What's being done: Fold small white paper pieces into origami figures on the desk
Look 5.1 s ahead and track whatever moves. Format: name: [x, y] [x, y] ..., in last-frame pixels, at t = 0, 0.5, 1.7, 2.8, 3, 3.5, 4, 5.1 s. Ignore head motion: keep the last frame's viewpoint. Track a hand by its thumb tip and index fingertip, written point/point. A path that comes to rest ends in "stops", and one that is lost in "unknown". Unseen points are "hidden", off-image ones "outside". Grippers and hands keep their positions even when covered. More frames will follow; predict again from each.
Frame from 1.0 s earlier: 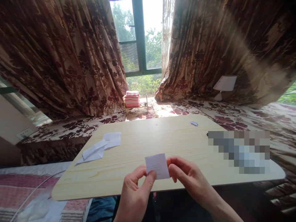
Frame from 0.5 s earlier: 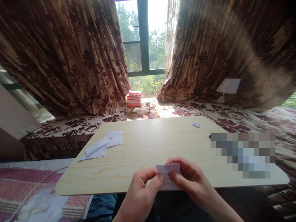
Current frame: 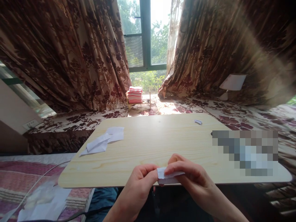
small white paper piece: [167, 175] [168, 174] [167, 167] [163, 165] [163, 167] [165, 169] [162, 168] [164, 170]
left hand: [165, 169]/[171, 182] [165, 171]/[173, 182] [161, 164]/[164, 176] [162, 166]/[170, 185] [163, 169]/[173, 179] [163, 168]/[173, 168] [160, 164]/[170, 161] [165, 169]/[174, 177]
right hand: [173, 172]/[164, 178] [171, 170]/[165, 177] [170, 166]/[163, 159] [163, 166]/[162, 169] [165, 166]/[164, 160] [167, 167]/[169, 173] [166, 164]/[166, 168] [169, 165]/[167, 152]

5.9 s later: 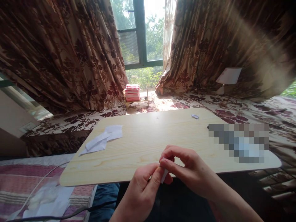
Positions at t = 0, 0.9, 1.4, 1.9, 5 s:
small white paper piece: [164, 175] [169, 175] hidden hidden outside
left hand: [165, 168]/[174, 181] [154, 175]/[157, 173] [164, 217]/outside unknown
right hand: [160, 161]/[163, 171] [176, 166]/[180, 176] outside unknown

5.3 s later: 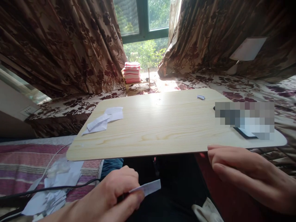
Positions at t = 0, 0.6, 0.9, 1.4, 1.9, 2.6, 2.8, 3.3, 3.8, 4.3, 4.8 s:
small white paper piece: [148, 188] [170, 213] [174, 206] [171, 201] [167, 196] [138, 148] [158, 151] [161, 156] [163, 154] [162, 155] [158, 157]
left hand: [145, 191]/[138, 213] [156, 205]/[151, 220] [154, 199]/[153, 200] unknown
right hand: [206, 173]/[218, 192] [181, 200]/[188, 220] [186, 191]/[192, 213] unknown

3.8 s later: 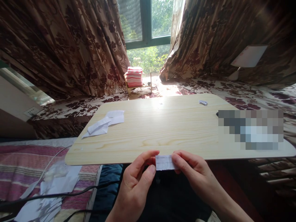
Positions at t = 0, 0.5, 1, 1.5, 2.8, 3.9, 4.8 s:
small white paper piece: [166, 163] [165, 164] [161, 166] [160, 163] stops
left hand: [154, 165]/[157, 153] [156, 167]/[158, 153] [153, 158]/[155, 159] [152, 155]/[160, 159] [159, 153]/[164, 157] [157, 158]/[161, 167] [157, 154]/[160, 164]
right hand: [173, 155]/[181, 173] [171, 154]/[179, 172] [169, 164]/[169, 173] [166, 167]/[165, 176] [173, 160]/[172, 151] [172, 158]/[170, 157] [169, 159]/[169, 164]

